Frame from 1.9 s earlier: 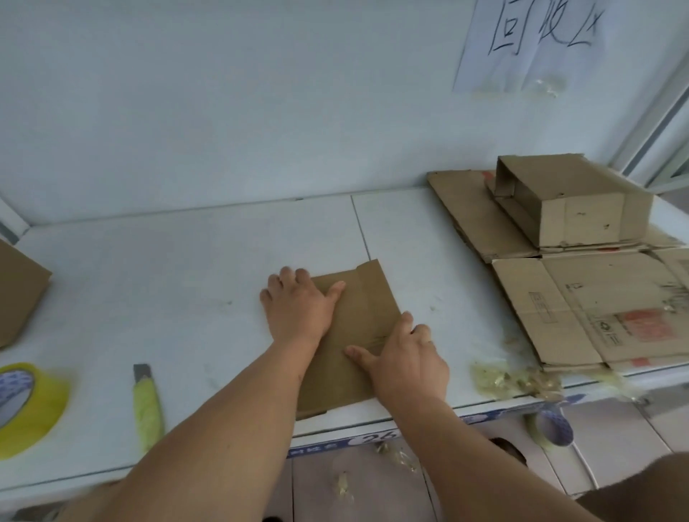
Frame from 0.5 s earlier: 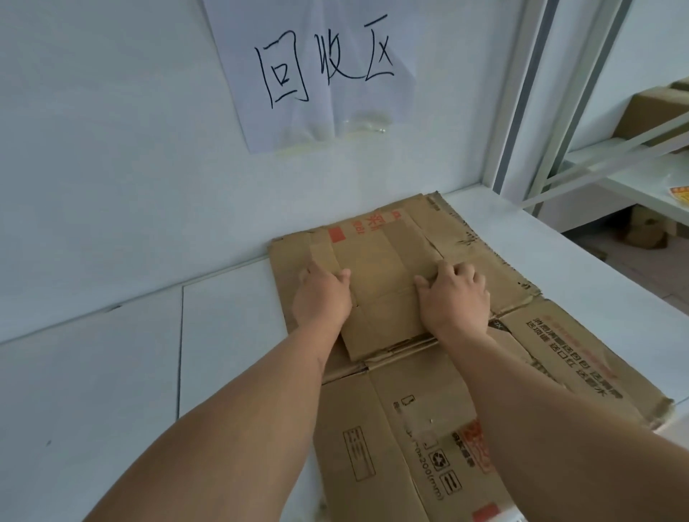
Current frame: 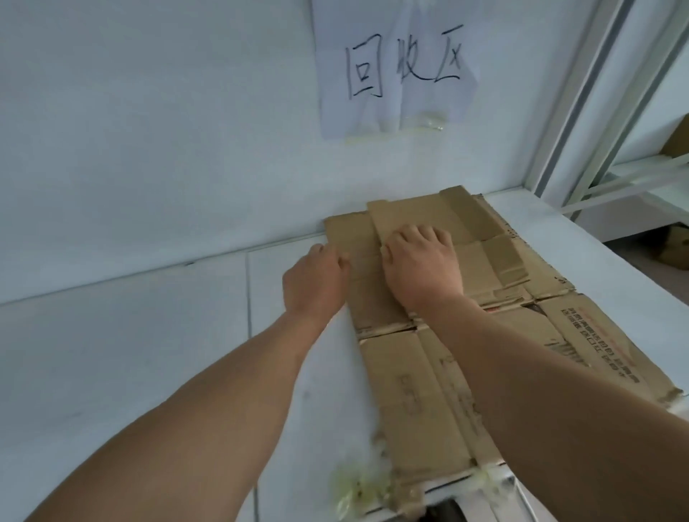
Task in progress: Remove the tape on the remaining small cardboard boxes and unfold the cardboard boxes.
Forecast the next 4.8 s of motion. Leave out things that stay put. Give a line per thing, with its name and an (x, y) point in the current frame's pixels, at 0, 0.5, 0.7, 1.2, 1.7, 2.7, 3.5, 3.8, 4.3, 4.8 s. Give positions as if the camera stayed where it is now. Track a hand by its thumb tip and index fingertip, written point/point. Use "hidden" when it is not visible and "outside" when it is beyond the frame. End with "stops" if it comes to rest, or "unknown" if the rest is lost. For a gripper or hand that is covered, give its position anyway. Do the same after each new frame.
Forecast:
flattened brown cardboard box: (452, 245) (405, 257) stops
small brown cardboard box: outside outside outside outside (32, 340) (233, 380) (224, 346) (237, 322) (230, 366) (234, 369)
strip of clear tape: hidden hidden hidden hidden hidden (147, 443) (132, 397) (170, 363) (156, 370) (145, 383)
left hand: (336, 255)/(327, 262) outside outside outside outside (193, 328)/(163, 351) (110, 299)/(102, 309) (126, 294)/(119, 297) (169, 293)/(163, 324) (169, 301)/(147, 316)
right hand: (383, 257)/(385, 258) (62, 371)/(73, 367) outside outside outside (124, 445)/(181, 369) (138, 350)/(183, 364) (149, 322)/(186, 343) (130, 369)/(164, 385) (107, 414)/(114, 382)

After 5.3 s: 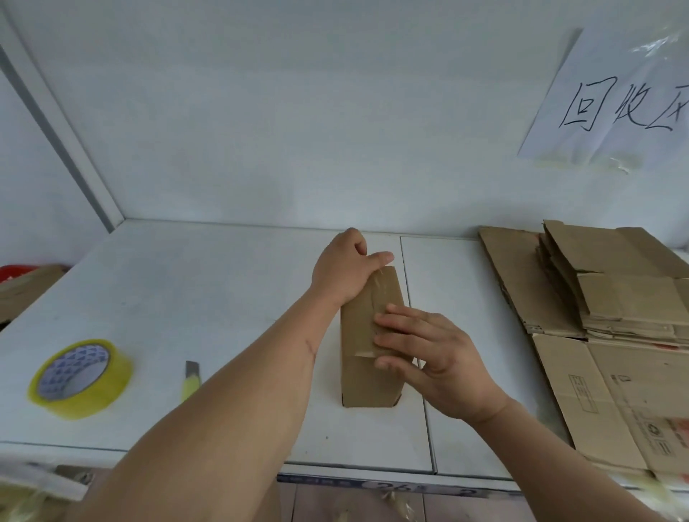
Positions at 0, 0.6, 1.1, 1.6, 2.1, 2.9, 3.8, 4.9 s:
small brown cardboard box: (369, 337) (378, 332) (385, 330) (392, 330) (398, 333) (395, 336) (402, 339) (415, 345)
strip of clear tape: (374, 308) (377, 296) (392, 291) (402, 294) (407, 298) (399, 309) (420, 295) (453, 291)
left hand: (391, 249)/(364, 257) (361, 284)/(372, 268) (408, 327)/(378, 271) (422, 339)/(381, 273) (405, 347)/(396, 272) (403, 350)/(400, 276) (403, 350)/(410, 283) (411, 354)/(417, 286)
right hand: (377, 356)/(375, 336) (384, 298)/(386, 305) (407, 281)/(412, 287) (408, 303)/(397, 297) (422, 293)/(425, 298) (397, 318)/(388, 303) (423, 289)/(432, 309) (449, 282)/(456, 303)

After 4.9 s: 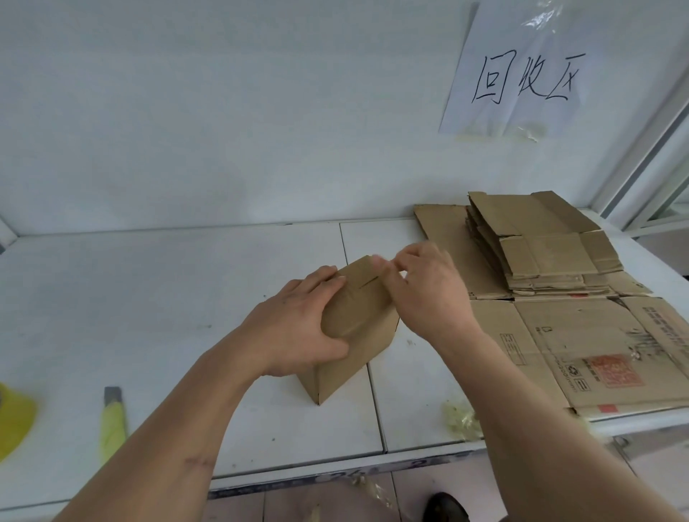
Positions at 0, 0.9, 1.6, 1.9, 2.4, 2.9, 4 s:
small brown cardboard box: (350, 328) (361, 336) (375, 351) (384, 351) (385, 351) (359, 345) (331, 336)
strip of clear tape: (383, 269) (420, 289) hidden hidden hidden hidden hidden
left hand: (346, 338)/(347, 268) (356, 344)/(351, 273) (402, 323)/(361, 294) (387, 305)/(365, 301) (400, 294)/(377, 263) (354, 261)/(334, 260) (294, 271)/(305, 278)
right hand: (377, 260)/(388, 281) (422, 269)/(421, 265) (440, 403)/(448, 388) (439, 416)/(437, 395) (383, 371)/(402, 296) (370, 344)/(377, 293) (389, 319)/(350, 317)

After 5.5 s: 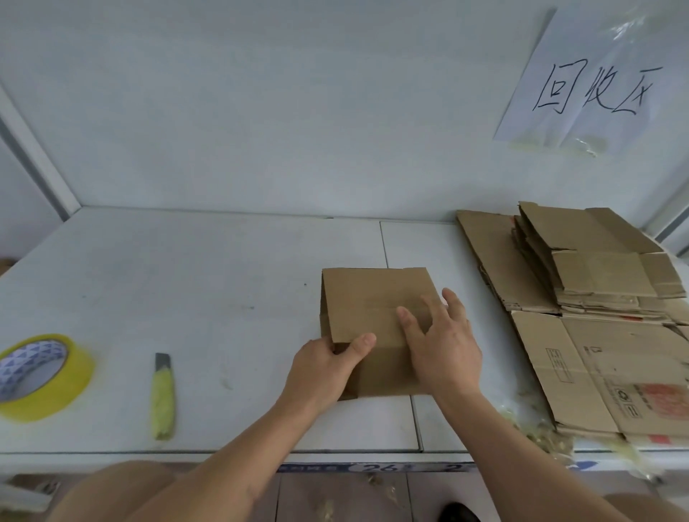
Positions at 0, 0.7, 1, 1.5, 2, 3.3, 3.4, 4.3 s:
small brown cardboard box: (380, 332) (369, 347) (365, 344) (364, 348) (360, 343) (586, 231) (593, 236) (560, 276)
left hand: (372, 332)/(368, 340) (342, 336)/(320, 343) (345, 344)/(315, 335) (338, 320)/(326, 322) (336, 314)/(310, 296) (542, 195)/(522, 213) (550, 200)/(527, 216) (533, 244)/(515, 237)
right hand: (403, 307)/(423, 293) (408, 288)/(402, 288) (395, 299)/(404, 279) (366, 302)/(383, 278) (372, 313)/(409, 292) (646, 214)/(658, 227) (644, 218)/(657, 228) (593, 261)/(608, 267)

